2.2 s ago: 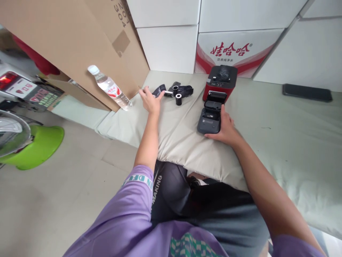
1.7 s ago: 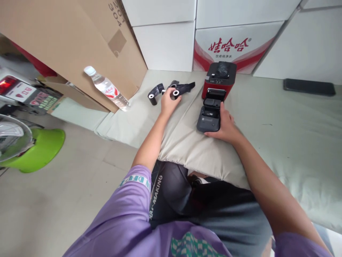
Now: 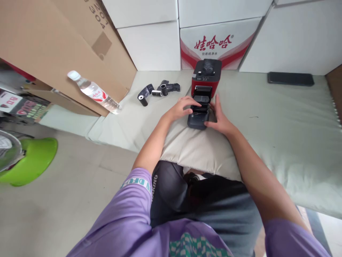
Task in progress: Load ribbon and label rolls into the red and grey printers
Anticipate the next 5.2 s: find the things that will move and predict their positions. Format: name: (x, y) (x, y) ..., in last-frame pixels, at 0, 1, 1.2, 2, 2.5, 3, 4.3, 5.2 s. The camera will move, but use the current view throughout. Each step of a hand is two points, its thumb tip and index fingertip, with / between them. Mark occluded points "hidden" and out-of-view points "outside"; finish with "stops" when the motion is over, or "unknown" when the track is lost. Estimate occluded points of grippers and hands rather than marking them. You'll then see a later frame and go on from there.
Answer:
small grey printer: (198, 116) (199, 116) (199, 117) (199, 118) (199, 116) (229, 101) (240, 90) (240, 90)
red printer with black top: (206, 76) (206, 76) (206, 76) (206, 76) (206, 76) (206, 76) (206, 82) (204, 112)
left hand: (197, 111)/(202, 108) (198, 105)/(198, 101) (198, 109)/(201, 102) (199, 107)/(201, 102) (192, 95)/(197, 98) (190, 94)/(196, 97) (196, 78)/(203, 72) (192, 109)/(195, 87)
right hand: (202, 124)/(216, 93) (207, 108)/(208, 96) (204, 110)/(206, 97) (205, 112)/(207, 100) (186, 125)/(213, 106) (214, 111)/(248, 92) (199, 93)/(216, 77) (219, 109)/(223, 94)

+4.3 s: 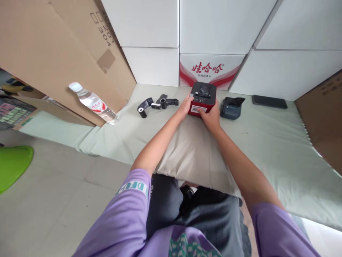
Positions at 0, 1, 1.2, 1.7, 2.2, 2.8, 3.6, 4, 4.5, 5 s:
red printer with black top: (203, 100) (201, 127) stops
black roll with white core: hidden hidden hidden (202, 121) (202, 121) (202, 121) (202, 125) (201, 122) (179, 98) (147, 113)
left hand: (194, 96)/(200, 91) (191, 124)/(193, 104) (190, 124)/(192, 105) (191, 119)/(187, 102) (189, 122)/(192, 108) (194, 110)/(193, 114) (208, 120)/(203, 127) (203, 123)/(200, 124) (181, 103)/(180, 98) (163, 110)/(153, 109)
right hand: (196, 109)/(211, 97) (215, 126)/(218, 112) (216, 129)/(219, 114) (217, 128)/(220, 115) (221, 125)/(221, 115) (220, 121)/(219, 114) (218, 120)/(217, 116) (216, 120)/(216, 116) (214, 121)/(216, 116) (214, 121)/(215, 116)

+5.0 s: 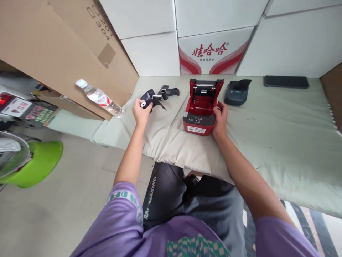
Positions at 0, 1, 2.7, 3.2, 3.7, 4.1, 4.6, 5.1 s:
black roll with white core: (146, 104) (157, 109) stops
right hand: (214, 107)/(217, 103) (214, 108)/(218, 103) (215, 103)/(218, 90) (214, 104)/(219, 89) unknown

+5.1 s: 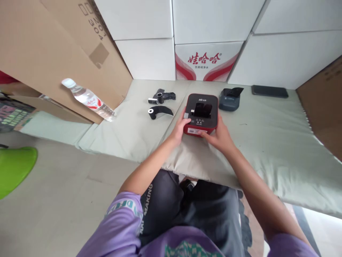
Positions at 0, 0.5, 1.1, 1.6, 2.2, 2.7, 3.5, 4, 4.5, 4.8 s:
small grey printer: (230, 100) (230, 100) (230, 98) (218, 117) (193, 118) (195, 121) (195, 121) (195, 121) (194, 122) (192, 123)
red printer with black top: (201, 115) (201, 91) stops
right hand: (196, 132)/(207, 106) (198, 102)/(206, 88) (222, 99)/(245, 93) (206, 123)/(225, 108) (182, 124)/(203, 114) (191, 135)/(205, 105) (190, 137)/(206, 104) (191, 135)/(209, 104) (191, 137)/(209, 103) (190, 139)/(207, 105)

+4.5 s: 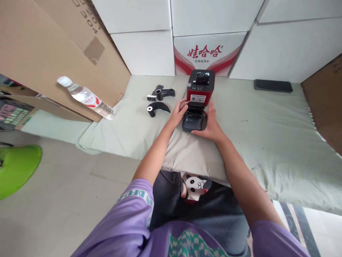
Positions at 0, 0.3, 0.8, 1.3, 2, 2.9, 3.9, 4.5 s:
black roll with white core: hidden (192, 116) (193, 116) (193, 114) (194, 112) (136, 102) (136, 105) (136, 105)
black roll with white core: (152, 110) (152, 110) (152, 110) (152, 110) (152, 110) (152, 110) (183, 98) (191, 114)
left hand: (188, 104)/(188, 100) (184, 99)/(190, 107) (190, 113)/(188, 114) (190, 117)/(192, 113) (191, 115)/(193, 110) (141, 106)/(133, 106) (184, 103)/(183, 99) (192, 114)/(194, 111)
right hand: (191, 134)/(209, 100) (189, 136)/(207, 101) (189, 135)/(206, 102) stops

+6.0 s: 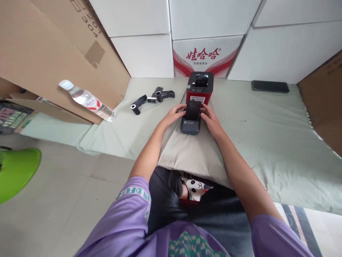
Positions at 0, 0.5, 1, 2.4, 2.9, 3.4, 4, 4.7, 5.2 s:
small grey printer: (191, 122) (191, 124) (190, 120) (231, 94) stops
red printer with black top: (200, 86) (200, 86) (200, 86) (199, 89) (199, 101) (198, 115) (199, 114) (198, 111) (198, 115)
left hand: (188, 112)/(189, 107) (189, 118)/(191, 108) (188, 109)/(192, 108) (187, 90)/(187, 87) (188, 104)/(190, 92) (186, 115)/(192, 103) (185, 112)/(186, 101) (183, 110)/(185, 103) (183, 113)/(184, 106)
right hand: (200, 114)/(199, 103) (196, 116)/(198, 105) (179, 129)/(202, 108) (204, 102)/(219, 83) (195, 119)/(211, 95) (198, 126)/(213, 103) (193, 129)/(212, 103) stops

